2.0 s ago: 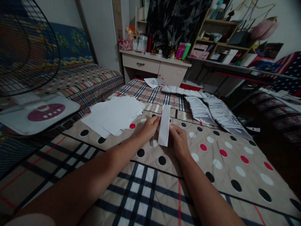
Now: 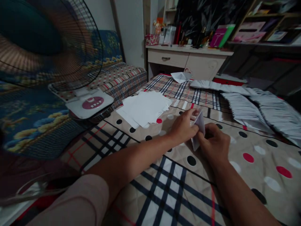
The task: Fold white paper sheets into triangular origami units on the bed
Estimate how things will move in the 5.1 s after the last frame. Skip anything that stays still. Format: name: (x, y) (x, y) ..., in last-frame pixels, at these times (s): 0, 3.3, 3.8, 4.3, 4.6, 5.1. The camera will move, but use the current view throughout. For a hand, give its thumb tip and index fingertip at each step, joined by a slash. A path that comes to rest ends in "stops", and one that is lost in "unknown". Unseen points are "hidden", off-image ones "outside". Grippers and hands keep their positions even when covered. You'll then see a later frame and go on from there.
folded white paper sheet: (198, 129) hidden (204, 126) (204, 129) (206, 127) (208, 126)

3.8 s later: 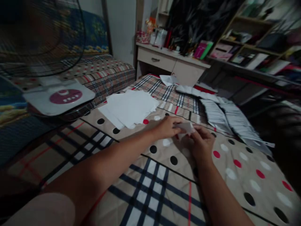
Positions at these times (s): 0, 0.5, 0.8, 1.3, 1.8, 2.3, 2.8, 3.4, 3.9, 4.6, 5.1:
folded white paper sheet: (186, 128) (186, 132) (188, 130) (190, 129) (189, 128) (189, 129) (187, 132) (185, 128) (187, 117) (191, 132) (188, 140)
left hand: (183, 130)/(186, 129) (189, 125)/(184, 131) (191, 128)/(187, 123) (191, 128)/(188, 128) (184, 123)/(184, 125) (187, 125)/(184, 127) (188, 129)/(185, 130) (189, 127)/(188, 125) (181, 116)/(178, 113) (183, 115)/(185, 123) (196, 134)/(193, 124)
right hand: (191, 129)/(191, 130) (190, 128)/(191, 132) (194, 126)/(194, 132) (194, 126)/(193, 132) (192, 127)/(191, 133) (189, 127)/(190, 136) (191, 129)/(190, 135) (186, 130)/(188, 130) (206, 124)/(193, 125) (200, 127)/(197, 127) (195, 127)/(192, 132)

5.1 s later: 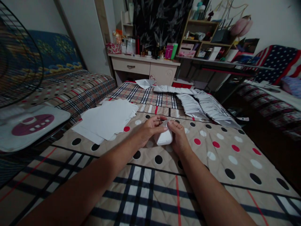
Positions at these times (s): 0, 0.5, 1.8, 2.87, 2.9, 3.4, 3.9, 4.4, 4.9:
folded white paper sheet: (165, 136) (165, 132) (164, 132) (161, 127) (161, 125) (162, 124) (166, 122) (166, 130) (166, 138)
left hand: (168, 128)/(167, 120) (165, 123)/(163, 122) (164, 123)/(164, 125) (164, 119)/(161, 122) (163, 118)/(160, 120) (159, 115)/(161, 115) (163, 124)/(160, 116) (161, 127)/(162, 114) (162, 145)/(171, 127)
right hand: (168, 122)/(168, 127) (168, 121)/(170, 128) (165, 125)/(169, 127) (171, 117)/(167, 123) (170, 119)/(167, 123) (168, 120)/(169, 119) (175, 119)/(175, 117) (174, 123)/(173, 120) (171, 135)/(169, 130)

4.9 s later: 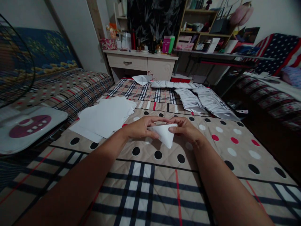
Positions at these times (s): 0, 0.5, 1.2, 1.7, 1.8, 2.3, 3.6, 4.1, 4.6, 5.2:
folded white paper sheet: (165, 134) (163, 123) (168, 118) (168, 123) (167, 124) (158, 117) (157, 127) (155, 130) (158, 121) (161, 115)
left hand: (161, 140)/(170, 122) (158, 130)/(167, 117) (161, 131)/(169, 130) (168, 134)/(166, 130) (167, 134)/(166, 131) (159, 121)/(157, 121) (161, 119)/(158, 115) (157, 114)/(154, 121) (157, 113)/(154, 122) (137, 104)/(137, 118)
right hand: (169, 130)/(168, 125) (169, 119)/(169, 112) (166, 118)/(168, 113) (170, 120)/(165, 114) (169, 120)/(165, 117) (160, 121)/(156, 123) (159, 121)/(162, 128) (157, 126)/(157, 129) (160, 120)/(162, 127) (165, 116)/(165, 127)

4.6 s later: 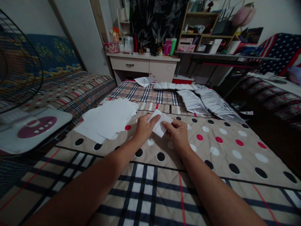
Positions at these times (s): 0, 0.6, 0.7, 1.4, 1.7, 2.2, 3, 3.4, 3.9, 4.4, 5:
folded white paper sheet: (160, 122) (163, 117) (164, 116) (164, 122) (164, 131) (163, 121) (164, 120) (163, 122) (161, 130) stops
left hand: (160, 115)/(156, 123) (140, 105)/(140, 119) (153, 110)/(152, 121) (161, 122)/(155, 125) (165, 126)/(160, 128) (157, 117)/(158, 116) (156, 121)/(159, 116) (158, 119)/(159, 118) (158, 131)/(157, 126) (158, 131)/(158, 130) (155, 130)/(159, 133)
right hand: (163, 121)/(164, 129) (168, 118)/(168, 128) (169, 117)/(168, 127) (168, 119)/(168, 123) (165, 122)/(167, 125) (165, 122)/(168, 118) (170, 122)/(171, 120) (168, 120)/(168, 119) (166, 130)/(166, 126) (167, 131)/(163, 131) (169, 134)/(162, 136)

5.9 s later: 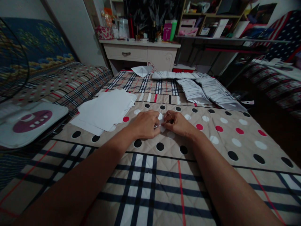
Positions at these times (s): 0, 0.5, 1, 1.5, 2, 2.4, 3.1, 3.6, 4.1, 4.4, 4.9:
folded white paper sheet: (161, 122) (157, 118) (162, 116) (161, 115) (161, 118) (161, 123) (161, 117) stops
left hand: (158, 126)/(157, 127) (159, 125)/(151, 119) (160, 118)/(155, 118) (154, 112)/(154, 112) (148, 115)/(155, 116) (151, 121)/(159, 120) (158, 119)/(157, 123) (158, 117)/(155, 120) (158, 117)/(154, 119) stops
right hand: (165, 125)/(164, 128) (164, 125)/(163, 124) (162, 119)/(165, 120) (168, 116)/(167, 117) (173, 118)/(168, 120) (172, 123)/(165, 122) (165, 118)/(165, 121) (165, 116)/(168, 118) stops

